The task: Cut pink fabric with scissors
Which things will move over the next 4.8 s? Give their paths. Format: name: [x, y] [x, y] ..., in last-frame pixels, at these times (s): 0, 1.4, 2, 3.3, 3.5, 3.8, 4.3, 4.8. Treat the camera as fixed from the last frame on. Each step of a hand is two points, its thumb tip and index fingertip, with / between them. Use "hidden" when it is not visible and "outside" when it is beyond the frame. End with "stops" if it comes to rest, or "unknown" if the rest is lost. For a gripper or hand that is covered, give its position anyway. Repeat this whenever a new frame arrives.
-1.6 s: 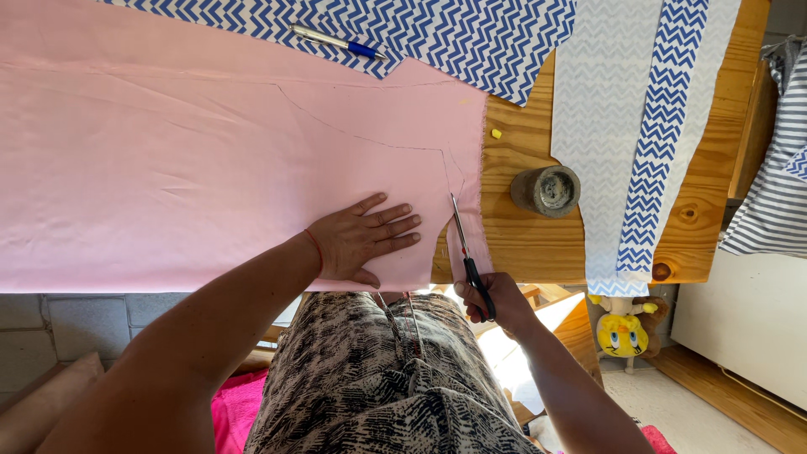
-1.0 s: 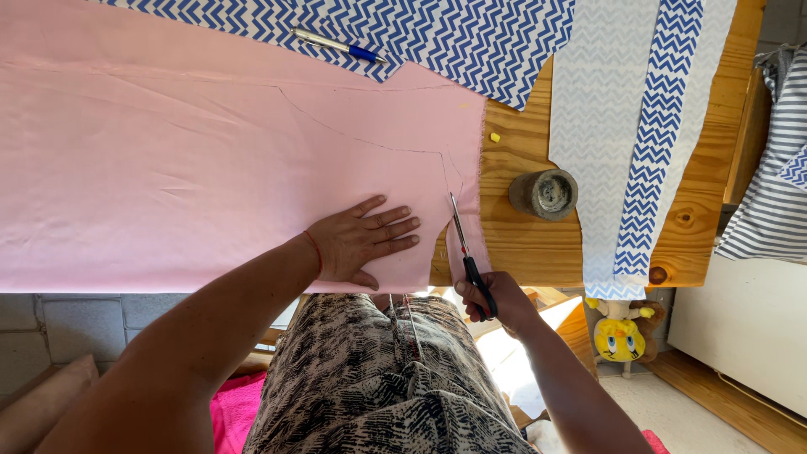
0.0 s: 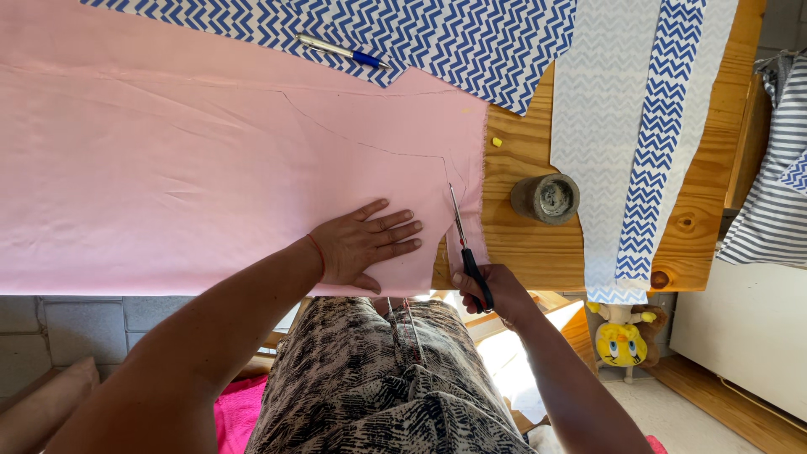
black and red scissors: [465, 248] [466, 249] [463, 238] [459, 236] [459, 230] [461, 228] [460, 228] [459, 219]
left hand: [375, 294]/[419, 244] [376, 293]/[418, 244] [375, 293]/[417, 244] [375, 294]/[417, 243] [374, 294]/[417, 244] [374, 294]/[417, 244] [400, 241]/[426, 190] [399, 240]/[427, 190]
right hand: [446, 274]/[460, 292] [444, 275]/[464, 296] [445, 265]/[460, 284] [442, 262]/[456, 284] [439, 255]/[451, 277] [439, 252]/[453, 275] [443, 254]/[456, 275] [440, 245]/[455, 267]

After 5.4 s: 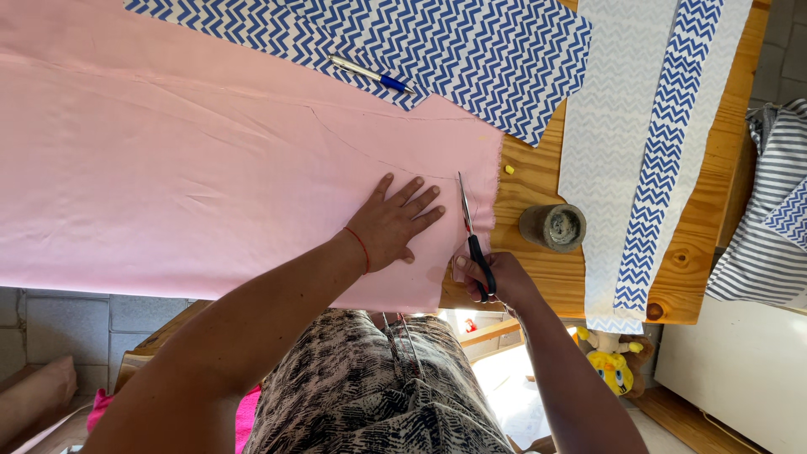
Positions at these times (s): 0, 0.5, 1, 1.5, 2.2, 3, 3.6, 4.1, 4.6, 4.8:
black and red scissors: [472, 235] [471, 234] [471, 229] [483, 225] [492, 211] [519, 259] [470, 228] stops
gray cylindrical stone weight: [554, 227] [554, 227] [554, 227] [554, 227] [554, 227] [554, 227] [554, 227] [577, 207] [567, 147] [561, 117]
right hand: [455, 260]/[468, 284] [455, 259]/[469, 279] [454, 254]/[468, 275] [469, 262]/[496, 273] [501, 251]/[519, 249] [528, 306]/[544, 302] [477, 266]/[489, 249] [544, 224]/[588, 180] [556, 162]/[581, 114] [549, 134]/[572, 85]

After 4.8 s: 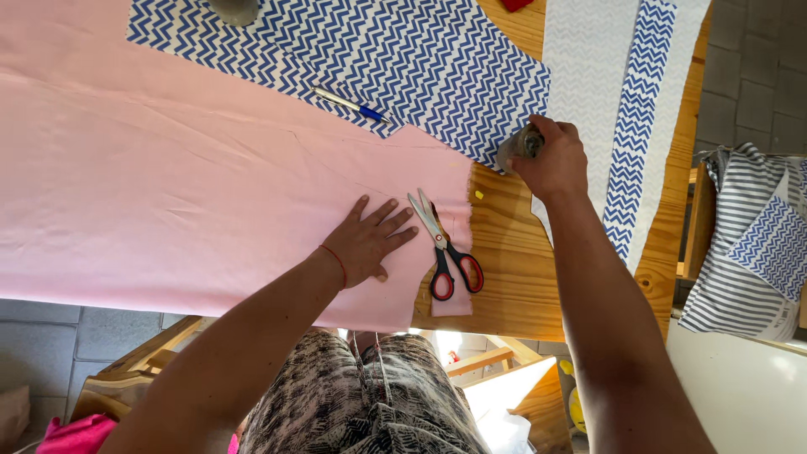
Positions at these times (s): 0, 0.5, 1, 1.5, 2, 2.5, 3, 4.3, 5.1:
black and red scissors: [444, 247] [444, 247] [443, 251] [483, 237] [482, 234] [487, 220] [470, 214] [465, 207] [464, 206]
left hand: [386, 278]/[414, 233] [384, 278]/[415, 232] [382, 279]/[413, 232] [382, 279]/[413, 230] [381, 275]/[415, 228] [381, 273]/[413, 228] [383, 265]/[414, 227] [379, 255]/[412, 228] [378, 256]/[412, 228]
right hand: [512, 163]/[530, 120] [471, 265]/[476, 263] [462, 279]/[470, 276] [493, 279]/[479, 267] [508, 265]/[506, 253] [506, 247]/[518, 234] [490, 240]/[502, 226] [487, 231]/[498, 217] [486, 232]/[499, 217]

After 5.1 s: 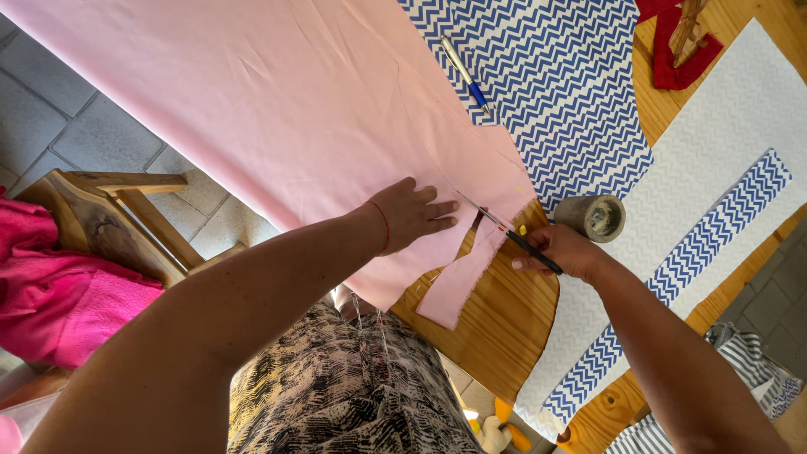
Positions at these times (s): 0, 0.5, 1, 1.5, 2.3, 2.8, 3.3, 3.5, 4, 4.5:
black and red scissors: [508, 232] [509, 229] [503, 225] [501, 223] [498, 225] [491, 221] [488, 220] stops
right hand: [512, 268]/[530, 262] [513, 266]/[532, 258] [509, 261]/[525, 251] [505, 260]/[519, 251] [501, 261]/[519, 255] [488, 257]/[506, 252] stops

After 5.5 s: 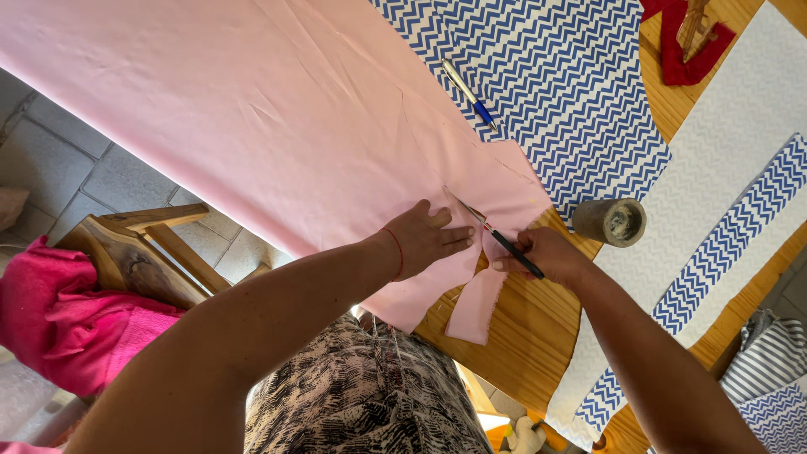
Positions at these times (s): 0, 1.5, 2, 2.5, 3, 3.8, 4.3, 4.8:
black and red scissors: [492, 232] [486, 231] [482, 226] [478, 220] [473, 214] [464, 206] [457, 198] [451, 191]
right hand: [493, 269]/[516, 265] [481, 269]/[506, 267] [479, 263]/[505, 262] [472, 256]/[499, 256] [463, 249]/[490, 250] [455, 243]/[481, 247] [443, 234]/[470, 240] [439, 227]/[464, 235]

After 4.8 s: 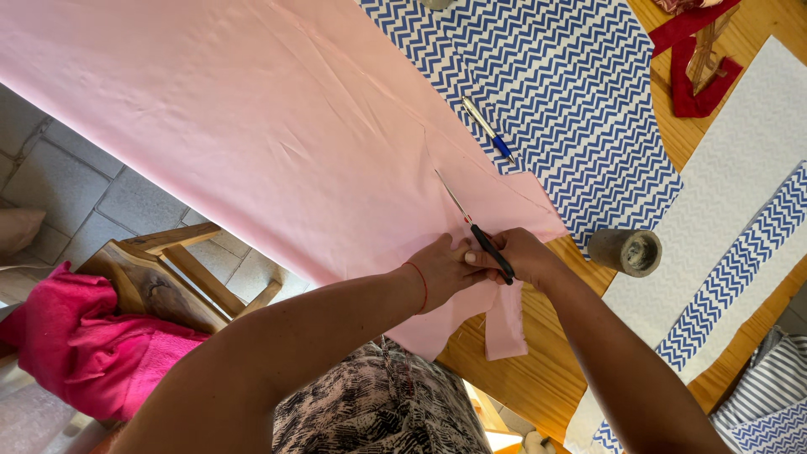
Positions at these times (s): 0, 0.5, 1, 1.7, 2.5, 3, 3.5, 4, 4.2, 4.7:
black and red scissors: [473, 226] [470, 222] [465, 218] [460, 211] [457, 202] [451, 200] [450, 199] [445, 198] stops
left hand: [449, 283]/[489, 273] [448, 287]/[489, 275] [449, 290]/[486, 279] [456, 291]/[488, 279] [453, 290]/[486, 277] [450, 293]/[484, 280] [462, 307]/[484, 294] [383, 278]/[416, 216] stops
right hand: [462, 261]/[486, 269] [459, 256]/[483, 266] [452, 252]/[476, 260] [452, 244]/[468, 253] [444, 233]/[467, 245] [433, 230]/[457, 244] [436, 228]/[459, 245] [430, 223]/[449, 242] [426, 220]/[445, 240] [423, 219]/[441, 240]

